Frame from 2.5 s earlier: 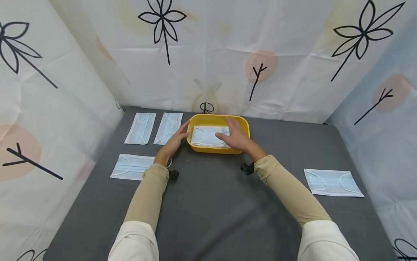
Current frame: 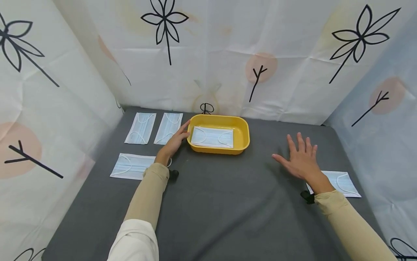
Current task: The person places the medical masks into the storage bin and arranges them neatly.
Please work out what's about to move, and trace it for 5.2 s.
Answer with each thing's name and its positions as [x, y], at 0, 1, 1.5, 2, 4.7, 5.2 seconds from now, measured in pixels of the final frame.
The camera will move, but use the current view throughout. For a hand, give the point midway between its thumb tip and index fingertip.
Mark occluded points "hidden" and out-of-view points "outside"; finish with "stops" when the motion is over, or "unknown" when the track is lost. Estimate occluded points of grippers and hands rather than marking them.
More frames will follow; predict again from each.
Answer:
right hand: [282, 145] [319, 159] [335, 169] [338, 175] unknown

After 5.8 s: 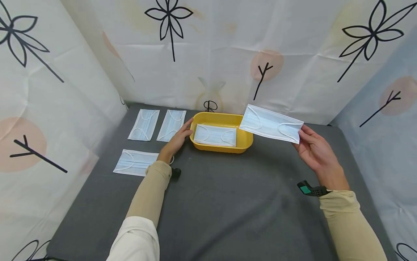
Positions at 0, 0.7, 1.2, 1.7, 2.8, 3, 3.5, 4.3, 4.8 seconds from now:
light blue medical mask: [272, 124] [251, 123] [239, 124] [227, 124] [214, 131] [215, 132] [216, 133] stops
right hand: [297, 125] [275, 120] [261, 120] [248, 119] [231, 124] [231, 124] [229, 125] [225, 129] [240, 130]

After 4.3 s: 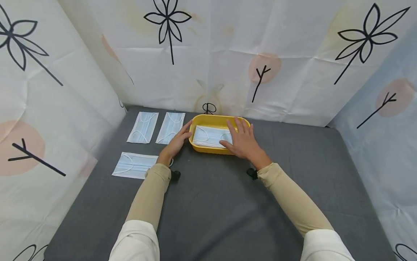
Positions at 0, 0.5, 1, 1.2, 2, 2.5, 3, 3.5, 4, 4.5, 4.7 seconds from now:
left hand: [191, 126] [190, 126] [190, 126] [190, 126] [190, 125] [186, 122] [170, 126] [163, 129] [163, 132] [165, 137] [166, 137]
right hand: [224, 131] [238, 132] [248, 137] stops

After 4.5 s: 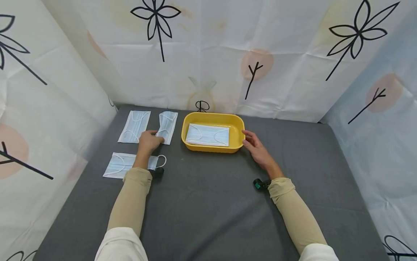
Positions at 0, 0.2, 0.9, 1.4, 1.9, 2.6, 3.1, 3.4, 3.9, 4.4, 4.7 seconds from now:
light blue medical mask: [167, 127] [163, 126] [157, 125] [155, 118] [168, 113] [190, 118] [207, 123] [209, 125] [210, 130] stops
left hand: [157, 136] [158, 136] [145, 129] [141, 121] [152, 115] [171, 116] [190, 117] [194, 119] stops

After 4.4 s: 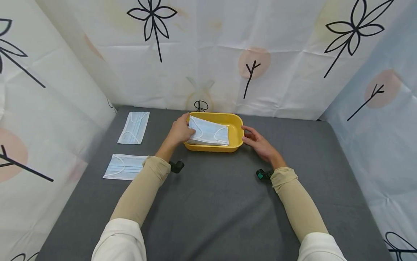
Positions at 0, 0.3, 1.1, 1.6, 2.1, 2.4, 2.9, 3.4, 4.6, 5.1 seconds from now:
left hand: [191, 121] [191, 120] [186, 118] [170, 119] [154, 120] [144, 122] [133, 128] [127, 132] stops

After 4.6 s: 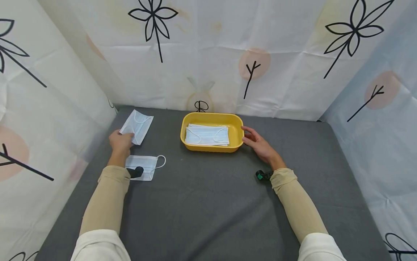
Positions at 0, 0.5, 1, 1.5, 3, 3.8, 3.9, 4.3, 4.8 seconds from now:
light blue medical mask: [137, 127] [141, 124] [146, 118] [163, 113] [206, 126] [208, 132] [208, 132] [209, 132] [208, 135]
left hand: [126, 132] [126, 130] [130, 123] [147, 116] [189, 120] [192, 124] [192, 124] [192, 121] [193, 118]

